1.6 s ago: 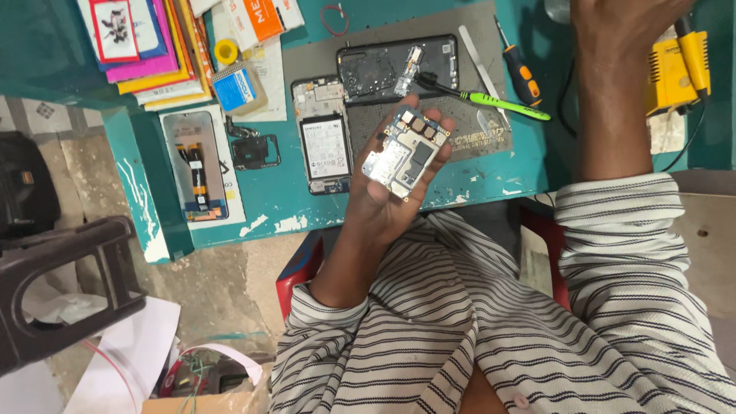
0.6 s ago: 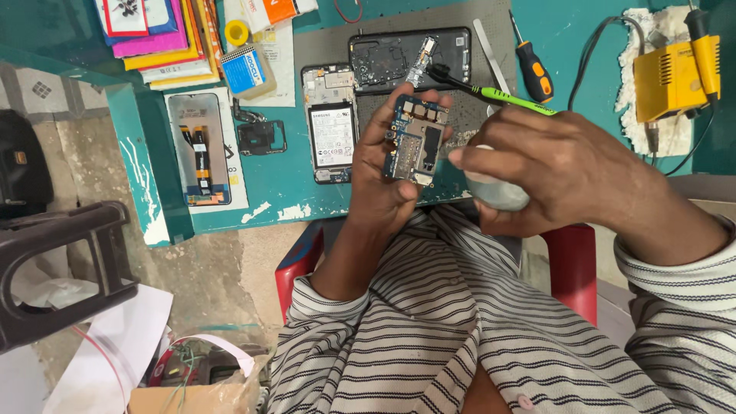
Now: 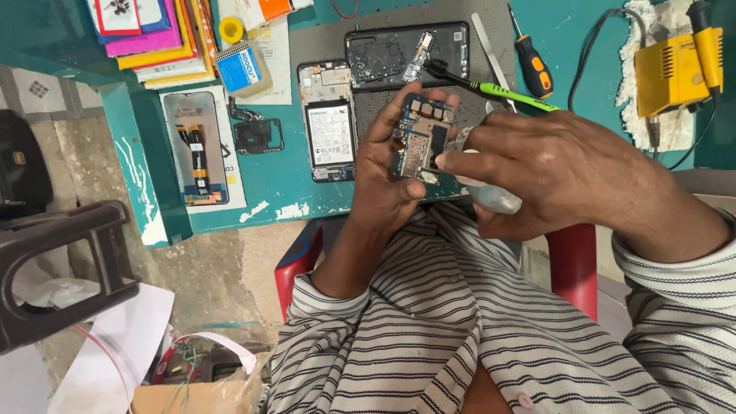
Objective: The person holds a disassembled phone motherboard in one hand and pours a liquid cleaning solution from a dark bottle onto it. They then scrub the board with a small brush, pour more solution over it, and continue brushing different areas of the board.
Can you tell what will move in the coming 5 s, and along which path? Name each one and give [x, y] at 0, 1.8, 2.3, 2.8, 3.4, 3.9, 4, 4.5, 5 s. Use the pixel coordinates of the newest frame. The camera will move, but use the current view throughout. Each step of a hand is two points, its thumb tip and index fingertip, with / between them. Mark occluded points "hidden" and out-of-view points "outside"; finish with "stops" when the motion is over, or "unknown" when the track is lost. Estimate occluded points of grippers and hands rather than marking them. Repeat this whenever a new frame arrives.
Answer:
phone motherboard: [422, 138] [392, 149] [406, 145] [429, 141] [424, 144] [427, 147] [427, 148] [437, 154] [406, 140]
green and black toothbrush: [492, 90] [492, 90] [488, 85] [477, 148] [464, 181] [470, 153] [461, 187] [468, 146] [472, 173]
clear plastic bottle: [491, 190] hidden outside outside outside outside outside hidden hidden
left hand: [422, 189]/[417, 92] [365, 186]/[391, 100] [378, 182]/[406, 97] [419, 185]/[423, 95] [418, 192]/[421, 102] [417, 192]/[425, 108] [416, 195]/[425, 108] [429, 206]/[436, 109] [393, 190]/[405, 102]

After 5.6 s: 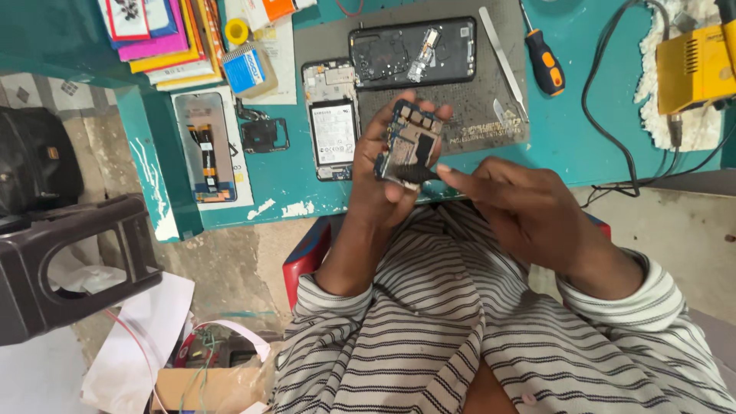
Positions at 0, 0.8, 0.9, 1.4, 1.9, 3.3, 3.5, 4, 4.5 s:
phone motherboard: [411, 145] [435, 150] [435, 153] [443, 162] [435, 163] [437, 167] [439, 165] [441, 162] [437, 159]
green and black toothbrush: [453, 182] [459, 190] [471, 193] [474, 199] [479, 188] [477, 164] [474, 157] [484, 167] [466, 193]
left hand: [395, 191]/[409, 103] [427, 205]/[436, 112] [423, 207]/[435, 112] [424, 208]/[443, 115] [404, 211]/[436, 121] [412, 220]/[438, 122] [413, 215]/[441, 125] [414, 207]/[444, 119] [411, 203]/[443, 118]
right hand: [486, 199]/[449, 170] [491, 215]/[445, 177] [498, 217]/[453, 180] [516, 234]/[469, 195] [501, 217]/[464, 185] [497, 196]/[466, 155] [497, 186]/[464, 148] [505, 199]/[475, 159] [491, 220]/[453, 182]

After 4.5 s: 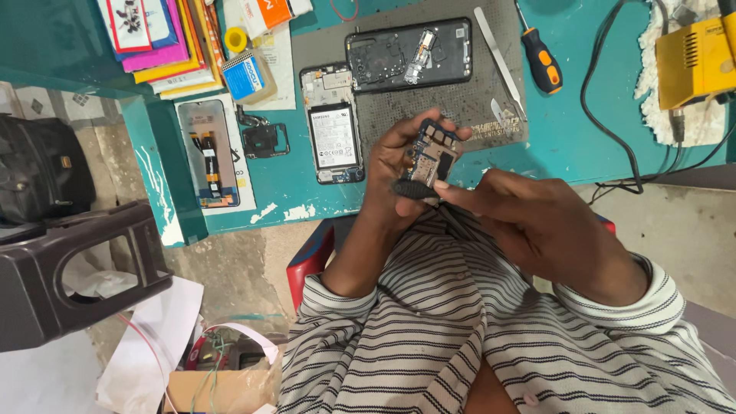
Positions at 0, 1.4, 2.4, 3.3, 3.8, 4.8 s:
phone motherboard: [429, 161] [406, 159] [421, 160] [406, 147] [406, 142] [430, 148]
green and black toothbrush: [453, 194] [480, 149] [484, 143] [475, 174] [456, 201] [457, 185]
left hand: [402, 205]/[434, 120] [370, 201]/[412, 118] [387, 205]/[422, 116] [358, 181]/[416, 102] [367, 182]/[408, 95] [398, 194]/[434, 110]
right hand: [484, 221]/[442, 184] [493, 176]/[466, 146] [499, 173]/[476, 135] [490, 198]/[462, 164] [473, 221]/[439, 191] [472, 206]/[443, 173]

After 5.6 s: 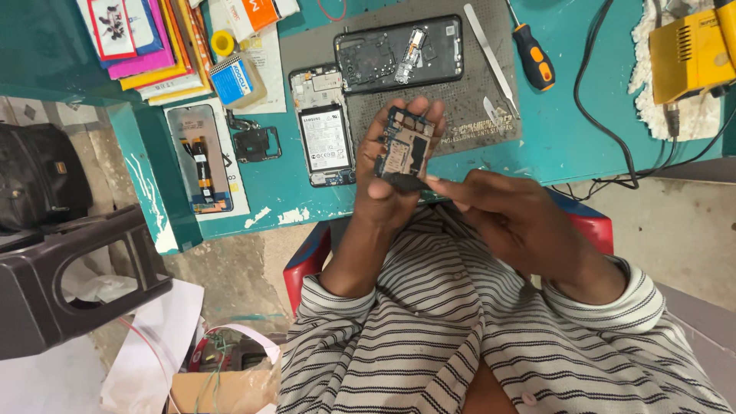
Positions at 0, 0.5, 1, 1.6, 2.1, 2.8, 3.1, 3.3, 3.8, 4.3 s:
phone motherboard: [405, 146] [397, 150] [401, 157] [415, 167] [413, 171] [400, 161] [393, 165] [397, 168] [415, 168] [384, 142]
green and black toothbrush: [444, 189] [469, 151] [466, 162] [464, 176] [463, 176] [441, 207] [442, 211] [480, 157] [470, 148] [490, 143]
left hand: [374, 190]/[403, 103] [361, 191]/[402, 106] [361, 205]/[405, 118] [382, 213]/[425, 123] [379, 219]/[417, 126] [368, 215]/[399, 122] [357, 212]/[395, 122] [357, 214]/[400, 124] [382, 210]/[417, 116] [345, 183]/[387, 93]
right hand: [461, 208]/[434, 176] [481, 178]/[456, 142] [478, 190]/[448, 156] [476, 198]/[448, 169] [475, 201]/[445, 169] [463, 224]/[430, 198] [462, 221]/[430, 206] [487, 177]/[466, 146] [481, 172]/[456, 137] [503, 169]/[478, 130]

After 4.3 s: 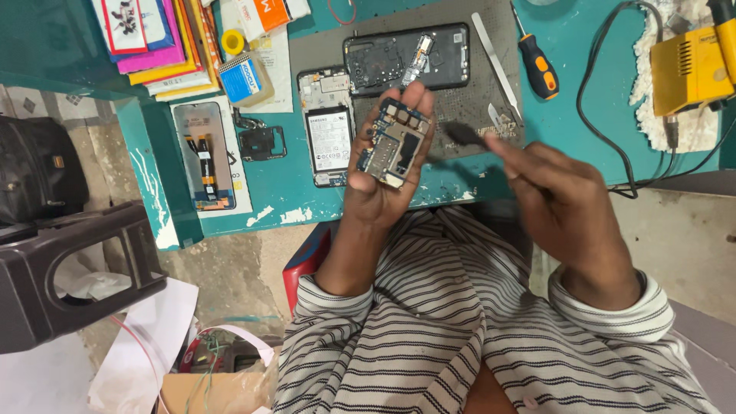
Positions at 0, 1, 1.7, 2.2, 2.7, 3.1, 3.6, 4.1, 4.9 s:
phone motherboard: [394, 143] [399, 144] [407, 152] [468, 128] [438, 146] [443, 154] [416, 150] [430, 147] [431, 153]
green and black toothbrush: [500, 146] [447, 195] [507, 149] [510, 135] [501, 143] [475, 173] [496, 151] [468, 185] [496, 147]
left hand: [356, 181]/[399, 95] [360, 184]/[402, 98] [364, 186]/[416, 108] [441, 183]/[434, 120] [432, 188]/[432, 100] [428, 196]/[436, 109] [392, 189]/[420, 108] [416, 191]/[427, 107] [413, 194]/[432, 119]
right hand: [512, 173]/[490, 133] [467, 217]/[435, 185] [494, 158]/[528, 117] [485, 145]/[479, 159] [516, 141]/[495, 143] [477, 168]/[476, 173] [491, 156]/[490, 167] [469, 188]/[464, 190] [497, 149]/[496, 156]

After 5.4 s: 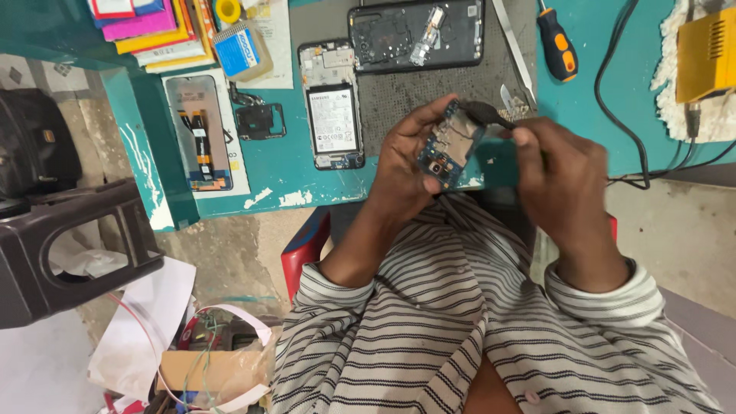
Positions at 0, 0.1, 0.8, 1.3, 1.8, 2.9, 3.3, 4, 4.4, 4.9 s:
phone motherboard: [450, 144] [453, 151] [434, 136] [457, 118] [460, 117] [444, 136] [400, 131] [388, 139] [388, 142] [408, 161]
green and black toothbrush: [516, 129] [504, 160] [520, 123] [520, 100] [523, 102] [521, 108] [505, 118] [468, 140] stops
dark brown bottle: hidden hidden outside outside outside outside outside outside outside [628, 66]
left hand: [431, 188]/[453, 106] [431, 192]/[455, 106] [362, 172]/[466, 79] [379, 141]/[494, 67] [383, 133]/[494, 66] [370, 155]/[478, 77] [334, 157]/[416, 75] [330, 173]/[394, 78] [338, 185]/[393, 80] [382, 220]/[402, 89]
right hand: [519, 130]/[513, 137] [508, 152]/[501, 155] [529, 119]/[548, 82] [512, 125]/[535, 81] [517, 125]/[534, 82] [505, 124]/[522, 85] [455, 135]/[445, 96] outside outside [572, 97]/[684, 31]

